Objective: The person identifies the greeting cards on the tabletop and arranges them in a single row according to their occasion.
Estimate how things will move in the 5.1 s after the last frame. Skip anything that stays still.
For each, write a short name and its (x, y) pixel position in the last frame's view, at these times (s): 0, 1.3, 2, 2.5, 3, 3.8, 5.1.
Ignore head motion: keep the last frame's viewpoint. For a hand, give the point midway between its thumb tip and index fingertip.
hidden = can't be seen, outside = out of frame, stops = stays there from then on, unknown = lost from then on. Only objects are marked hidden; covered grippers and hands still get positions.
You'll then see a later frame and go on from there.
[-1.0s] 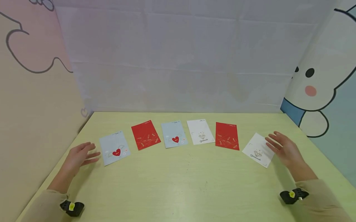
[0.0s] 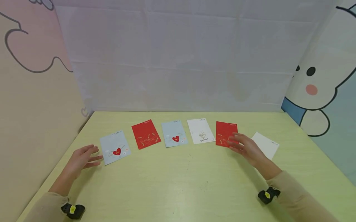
left hand: (94, 146) (97, 150) (97, 150) (96, 149) (96, 150) (97, 150) (104, 149)
right hand: (233, 135) (186, 140) (173, 134) (157, 136) (141, 139) (129, 145) (131, 147)

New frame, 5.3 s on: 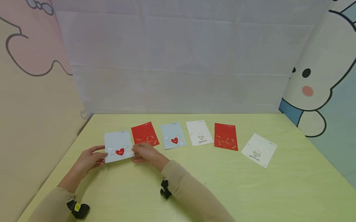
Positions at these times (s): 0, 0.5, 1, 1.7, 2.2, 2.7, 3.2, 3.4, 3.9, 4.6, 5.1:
light blue greeting card with red heart: (118, 146) (127, 148) (133, 151) (133, 162) (129, 169) (122, 176) (115, 176) (112, 177) (111, 178) (111, 180) (111, 182)
left hand: (105, 150) (112, 151) (118, 155) (118, 160) (114, 166) (110, 170) (104, 171) (102, 172) stops
right hand: (131, 148) (139, 146) (145, 149) (146, 159) (141, 165) (136, 171) (129, 172) (127, 173) (125, 173) stops

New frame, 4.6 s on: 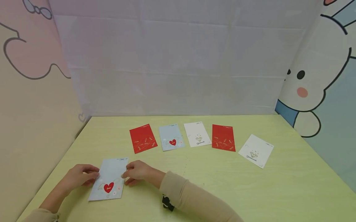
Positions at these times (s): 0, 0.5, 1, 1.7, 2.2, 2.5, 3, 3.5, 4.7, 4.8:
light blue greeting card with red heart: (110, 178) (110, 179) (107, 171) stops
left hand: (98, 174) (98, 174) (103, 161) (122, 156) (139, 156) (145, 153) (153, 146) (158, 143) (161, 141) (161, 141)
right hand: (122, 173) (124, 172) (137, 158) (163, 146) (176, 141) (181, 138) stops

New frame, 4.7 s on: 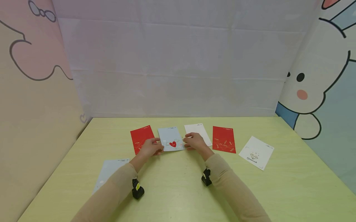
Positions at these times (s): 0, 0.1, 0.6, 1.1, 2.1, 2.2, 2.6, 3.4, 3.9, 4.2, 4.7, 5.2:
light blue greeting card with red heart: (171, 139) (171, 139) (172, 138) (172, 139) (169, 138) (168, 139) (166, 142) (160, 150) (154, 159) (149, 163) (144, 169) (141, 176)
left hand: (161, 142) (162, 142) (162, 141) (162, 141) (156, 142) (156, 143) (153, 145) (147, 154) (141, 162) (136, 167) (130, 175) (128, 182)
right hand: (183, 138) (183, 138) (183, 139) (181, 140) (179, 138) (179, 138) (177, 141) (172, 150) (167, 159) (163, 164) (157, 169) (153, 173)

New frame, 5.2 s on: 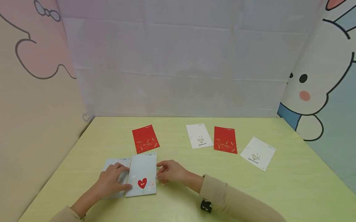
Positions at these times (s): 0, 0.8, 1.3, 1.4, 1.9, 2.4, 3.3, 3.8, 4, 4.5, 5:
light blue greeting card with red heart: (142, 175) (141, 176) (141, 176) (141, 176) (141, 176) (137, 166) stops
left hand: (130, 180) (129, 181) (129, 180) (130, 179) (130, 179) (136, 165) (156, 145) (167, 143) (171, 142) (178, 139) (183, 138)
right hand: (155, 172) (153, 174) (152, 174) (152, 174) (152, 174) (162, 159) (191, 140) (201, 137) (204, 136) (211, 134) (213, 132)

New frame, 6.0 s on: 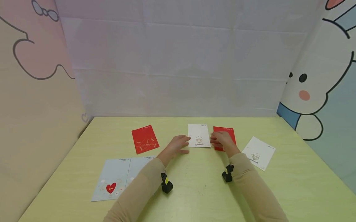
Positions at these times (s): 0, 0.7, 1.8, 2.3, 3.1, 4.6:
white greeting card with diamond design: (199, 136) (198, 136) (195, 138) (195, 140) (193, 146) (182, 169)
left hand: (187, 138) (186, 138) (184, 138) (183, 138) (179, 143) (168, 168)
right hand: (212, 134) (208, 135) (205, 138) (205, 140) (204, 147) (193, 168)

